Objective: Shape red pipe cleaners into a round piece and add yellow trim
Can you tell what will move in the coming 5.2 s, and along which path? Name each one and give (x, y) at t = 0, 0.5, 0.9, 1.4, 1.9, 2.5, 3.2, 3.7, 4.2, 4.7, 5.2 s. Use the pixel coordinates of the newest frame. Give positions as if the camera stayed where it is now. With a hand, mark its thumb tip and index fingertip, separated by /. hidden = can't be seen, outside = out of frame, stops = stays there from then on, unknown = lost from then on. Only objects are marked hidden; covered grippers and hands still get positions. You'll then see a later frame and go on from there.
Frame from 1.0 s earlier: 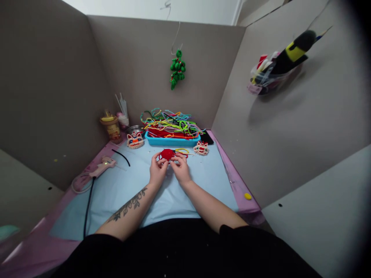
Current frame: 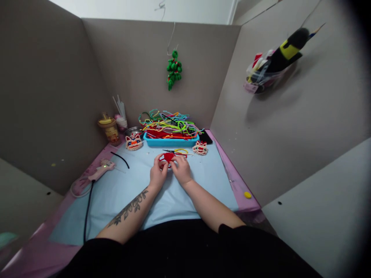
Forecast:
left hand: (168, 164)/(163, 155) (168, 163)/(160, 154) (167, 163)/(159, 155) (153, 159)/(153, 157) (158, 168)/(165, 167) (159, 169)/(166, 169) (164, 167)/(161, 153) (164, 166)/(164, 164) (163, 167)/(163, 164) (163, 167)/(163, 163) (161, 166)/(160, 159)
right hand: (172, 162)/(171, 161) (173, 162)/(173, 161) (171, 163)/(172, 165) (179, 160)/(177, 163) (181, 164)/(174, 163) (180, 166)/(174, 166) (176, 166)/(173, 154) (176, 166)/(173, 155) (175, 169)/(172, 156) (171, 170)/(169, 171) (177, 167)/(173, 164)

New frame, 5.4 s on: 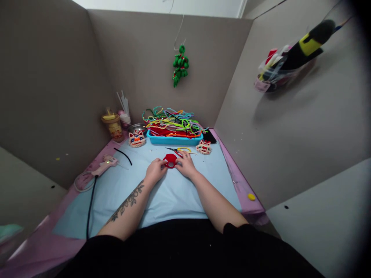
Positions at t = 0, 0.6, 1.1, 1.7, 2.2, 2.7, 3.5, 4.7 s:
left hand: (166, 167)/(167, 165) (170, 165)/(167, 169) (170, 166)/(167, 169) (160, 162)/(162, 158) (166, 163)/(165, 159) (166, 164)/(165, 161) (168, 158)/(163, 152) (169, 168)/(172, 162)
right hand: (176, 167)/(175, 165) (173, 165)/(174, 166) (174, 164)/(173, 165) (185, 162)/(179, 158) (178, 162)/(175, 159) (178, 162)/(176, 158) (178, 159)/(175, 158) (162, 132)/(162, 131)

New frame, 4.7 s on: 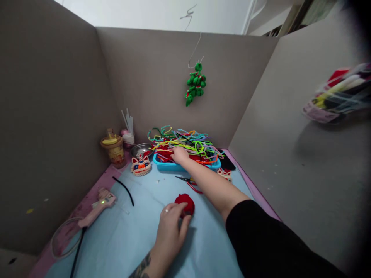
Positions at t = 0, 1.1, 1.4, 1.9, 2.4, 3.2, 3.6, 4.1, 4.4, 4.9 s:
orange-yellow pipe cleaner: hidden hidden hidden hidden hidden (187, 123) (189, 122) (175, 170) (184, 188) (189, 196)
left hand: (187, 217)/(189, 205) (190, 223)/(193, 213) (194, 228)/(197, 218) (192, 225)/(196, 218) (194, 229)/(199, 221) (193, 228)/(198, 221) (193, 229)/(198, 220) (160, 191)/(157, 182) (157, 190)/(158, 187) (162, 191)/(162, 188)
right hand: (172, 155)/(171, 153) (186, 145)/(185, 144) (188, 163)/(185, 163) (185, 161)/(184, 159) (195, 137)/(192, 137) (204, 123)/(202, 124) (208, 125)/(205, 126) (202, 165)/(202, 168) (210, 186)/(209, 189) (217, 199)/(214, 201)

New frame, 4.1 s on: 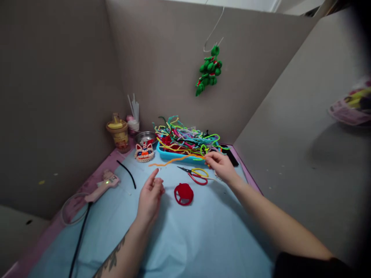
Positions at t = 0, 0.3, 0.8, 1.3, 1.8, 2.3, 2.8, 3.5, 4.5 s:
orange-yellow pipe cleaner: (177, 160) (185, 178) (189, 186) (190, 185) (190, 184) (186, 185) (187, 185) (213, 222) (199, 182)
left hand: (162, 179)/(159, 170) (158, 177)/(160, 175) (164, 179)/(164, 176) (162, 177)/(162, 177) (165, 178)/(164, 179) (156, 176)/(156, 176) (155, 176)/(153, 177) (179, 186)/(179, 185) (176, 184)/(173, 180)
right hand: (206, 158)/(205, 161) (211, 179)/(209, 182) (216, 192)/(213, 193) (221, 193)/(215, 183) (220, 188)/(215, 180) (220, 190)/(213, 190) (226, 194)/(217, 193) (195, 212)/(192, 196) (218, 193)/(215, 188)

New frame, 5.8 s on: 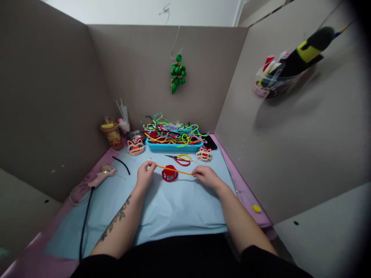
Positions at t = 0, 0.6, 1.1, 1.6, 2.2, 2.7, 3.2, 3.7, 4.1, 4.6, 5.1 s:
orange-yellow pipe cleaner: (176, 171) (176, 164) (178, 163) (209, 186) (205, 183) (204, 183) (204, 184) (204, 184) (204, 185) (204, 181) (201, 171)
left hand: (156, 165)/(156, 167) (150, 161)/(150, 163) (154, 162)/(153, 164) (173, 174)/(171, 168) (171, 177)/(168, 176) (173, 176)/(168, 173) (173, 175)/(170, 172) (171, 176)/(170, 171) (171, 176)/(168, 172) (170, 175)/(170, 168) (174, 178)/(174, 175)
right hand: (194, 175)/(192, 177) (202, 166)/(198, 165) (207, 163)/(202, 159) (181, 172)/(178, 172) (177, 174)/(175, 175) (176, 174)/(173, 175) (177, 174)/(174, 175) (176, 175)/(174, 176) stops

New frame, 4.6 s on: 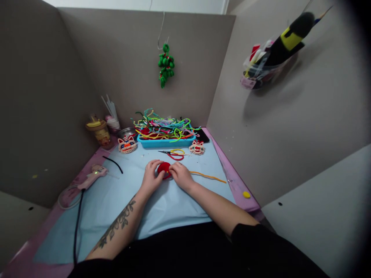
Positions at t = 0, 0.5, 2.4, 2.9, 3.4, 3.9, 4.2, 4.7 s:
orange-yellow pipe cleaner: (198, 174) (194, 165) (197, 173) (198, 174) stops
left hand: (163, 171)/(164, 164) (167, 173)/(168, 171) (168, 177)/(162, 161) (167, 177)/(164, 162) (168, 177)/(164, 162) (169, 178)/(166, 162) (170, 178)/(165, 161) (169, 176)/(162, 160)

